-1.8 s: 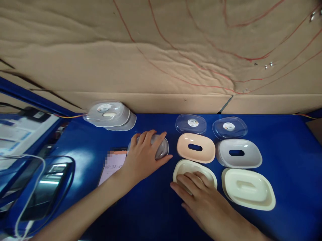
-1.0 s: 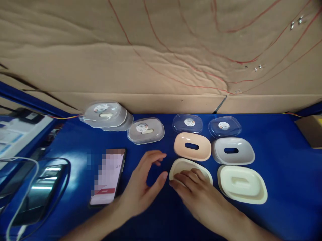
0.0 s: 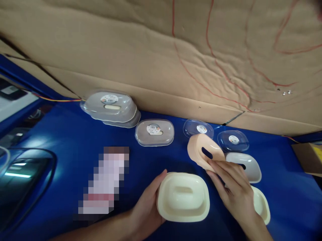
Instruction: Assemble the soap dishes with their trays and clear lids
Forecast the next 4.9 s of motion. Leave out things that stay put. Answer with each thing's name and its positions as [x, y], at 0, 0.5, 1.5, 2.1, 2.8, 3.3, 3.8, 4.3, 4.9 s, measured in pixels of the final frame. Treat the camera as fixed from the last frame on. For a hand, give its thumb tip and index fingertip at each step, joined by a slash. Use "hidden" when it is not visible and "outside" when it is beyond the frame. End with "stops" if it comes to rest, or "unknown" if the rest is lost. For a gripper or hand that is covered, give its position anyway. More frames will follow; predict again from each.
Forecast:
cream soap dish base: [183, 196] [165, 196] [177, 178] [179, 187] hidden hidden hidden hidden hidden
peach slotted tray: [205, 152] [185, 176] [177, 179] [180, 188] [174, 194] [178, 191] [190, 142] [192, 136] [192, 136]
clear lid with sticker: [198, 129] [198, 129] [198, 129] [206, 157] [179, 197] [180, 188] [191, 138] [193, 133] [193, 133]
cream soap dish base: [261, 204] [261, 204] [261, 204] [261, 204] [261, 204] [261, 204] [261, 204] [261, 204] [200, 177]
left hand: [170, 171]/[188, 179] [164, 162]/[187, 169] [161, 162]/[175, 165] [166, 167]/[179, 170] [165, 166]/[184, 172] [166, 165]/[188, 172] [171, 179]/[180, 177] [179, 188]/[184, 194] [173, 178]/[177, 168]
right hand: [211, 173]/[207, 163] [200, 195]/[188, 191] [203, 187]/[196, 166] [200, 165]/[203, 146] [179, 218]/[171, 198] [184, 206]/[175, 191] [191, 154]/[189, 136] [225, 207]/[225, 186] [198, 204]/[189, 195]

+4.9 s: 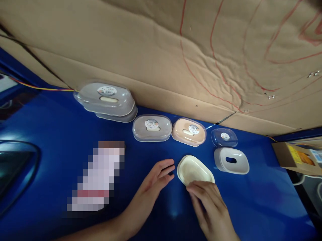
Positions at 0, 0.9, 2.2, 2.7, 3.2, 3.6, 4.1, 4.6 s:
cream soap dish base: [195, 172] [184, 180] [179, 173] [183, 169] hidden hidden hidden hidden
light grey slotted tray: [231, 161] [229, 163] [181, 179] [182, 178] [180, 178] [181, 176] [180, 177] [182, 179]
clear lid with sticker: [224, 137] [224, 137] [223, 137] [214, 151] [187, 183] [186, 182] [184, 182] [183, 175]
left hand: [171, 172]/[174, 163] [175, 181]/[181, 169] [179, 180]/[180, 164] [177, 175]/[179, 165] [173, 171]/[181, 166] [178, 189]/[184, 163] [179, 187]/[181, 164] [166, 163]/[178, 167]
right hand: [193, 195]/[186, 187] [217, 173]/[224, 162] [209, 154]/[213, 140] [214, 165]/[218, 144] [191, 204]/[191, 166] [188, 202]/[191, 174] [186, 206]/[188, 172] [192, 200]/[195, 172]

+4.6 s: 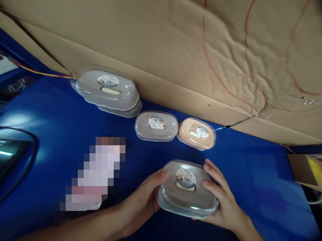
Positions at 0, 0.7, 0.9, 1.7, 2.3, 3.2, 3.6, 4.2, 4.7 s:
clear lid with sticker: [156, 125] [156, 125] [156, 125] [156, 125] [162, 126] [159, 137] [156, 121] stops
taupe-grey slotted tray: [156, 128] [156, 128] [156, 128] [156, 128] [156, 128] [159, 186] [163, 188] [176, 197] [158, 167]
cream soap dish base: hidden hidden hidden hidden hidden hidden hidden [175, 222] [175, 211]
light grey slotted tray: [187, 191] [192, 199] [195, 201] [217, 161] [228, 141] stops
clear lid with sticker: [188, 185] [193, 185] [197, 186] [218, 154] [230, 138] stops
left hand: [170, 169]/[182, 173] [171, 165]/[191, 181] [172, 166]/[193, 192] [178, 180]/[184, 192] [158, 142]/[163, 118] [161, 151]/[160, 124] [169, 214]/[180, 171] [187, 235]/[182, 183] [156, 190]/[164, 172]
right hand: [195, 212]/[201, 183] [205, 207]/[207, 181] [209, 202]/[211, 179] unknown

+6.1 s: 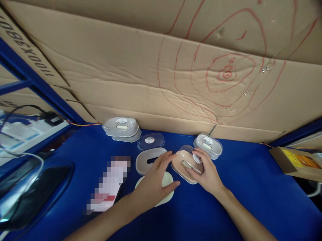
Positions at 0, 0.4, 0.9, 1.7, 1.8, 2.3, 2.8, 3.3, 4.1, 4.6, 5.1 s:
cream soap dish base: hidden hidden hidden [186, 204] [184, 189] [185, 186] stops
peach slotted tray: [187, 167] [193, 184] [197, 194] [190, 188] [199, 181] [184, 161] stops
clear lid with sticker: [190, 160] [179, 147] [178, 140] stops
cream soap dish base: hidden hidden hidden hidden hidden hidden hidden hidden [184, 185] [183, 181] [179, 205]
light grey slotted tray: [208, 147] [208, 147] [208, 147] [208, 147] [208, 147] [208, 147] [205, 146] [204, 152] [185, 189] [183, 185] [198, 190]
clear lid with sticker: [209, 143] [209, 143] [209, 143] [209, 143] [209, 143] [209, 143] [206, 142] [206, 147] [205, 146] [202, 141] [202, 141]
left hand: [176, 181]/[176, 156] [190, 204]/[198, 197] [188, 211]/[197, 188] [181, 214]/[175, 166] [180, 212]/[177, 168] [186, 218]/[185, 193] [185, 211]/[185, 187] [178, 204]/[176, 170] [180, 215]/[174, 166] [180, 210]/[170, 165] [183, 232]/[175, 170]
right hand: [188, 167]/[193, 153] [178, 156]/[178, 143] [187, 163]/[179, 150] [198, 212]/[194, 176] [207, 198]/[201, 171] [185, 174]/[180, 159] [203, 153]/[204, 136] [205, 165]/[203, 139] [206, 154]/[204, 140] [196, 178]/[187, 150] [213, 214]/[191, 171]

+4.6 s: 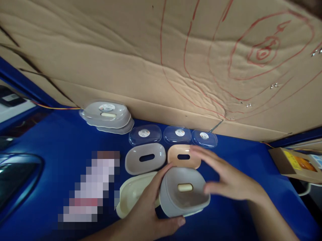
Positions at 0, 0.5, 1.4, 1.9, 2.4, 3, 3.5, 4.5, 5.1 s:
cream soap dish base: [137, 193] [137, 193] [137, 193] [137, 193] [137, 193] [137, 193] [146, 195] [152, 227] [140, 206]
cream soap dish base: [185, 188] [180, 221] [187, 212] [233, 198] [226, 190] stops
light grey slotted tray: [185, 191] [205, 202] [216, 159] stops
left hand: [179, 222]/[170, 166] outside/[176, 175] outside/[185, 185] [181, 222]/[189, 212] [175, 209]/[185, 204] [147, 171]/[153, 152] [143, 198]/[142, 181] outside/[128, 196] [141, 230]/[121, 187]
right hand: [200, 184]/[191, 150] [221, 233]/[196, 177] outside/[180, 181] [236, 210]/[230, 180] [230, 205]/[218, 186] [175, 228]/[154, 224] [168, 230]/[153, 225] outside/[159, 228] [159, 169]/[149, 163]

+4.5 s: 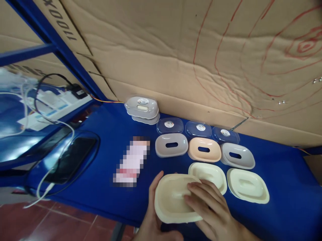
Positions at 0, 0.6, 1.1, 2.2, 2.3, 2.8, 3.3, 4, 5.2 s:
clear lid with sticker: [170, 126] [170, 126] [170, 126] [170, 126] [170, 126] [167, 133] [171, 178] [182, 177] [171, 183]
taupe-grey slotted tray: [172, 145] [171, 146] [167, 174] [165, 179] [168, 178] [169, 178] [167, 181] [171, 182] [167, 186]
cream soap dish base: [179, 198] [168, 181] [164, 192] [167, 177] [170, 176] [171, 177] [170, 179] [177, 181] [172, 180]
left hand: [176, 237]/[159, 172] [172, 197]/[153, 165] [169, 194]/[153, 163] [155, 180]/[152, 162] [155, 180]/[152, 162] [156, 182]/[153, 163] [154, 189]/[156, 163] [152, 189]/[160, 165] [157, 206]/[159, 164]
right hand: [195, 215]/[185, 200] [182, 156]/[174, 150] [183, 188]/[174, 186] [171, 186]/[168, 174] [171, 166]/[167, 154] [170, 144]/[166, 126] [184, 200]/[171, 167] [193, 197]/[180, 166] [188, 196]/[172, 178]

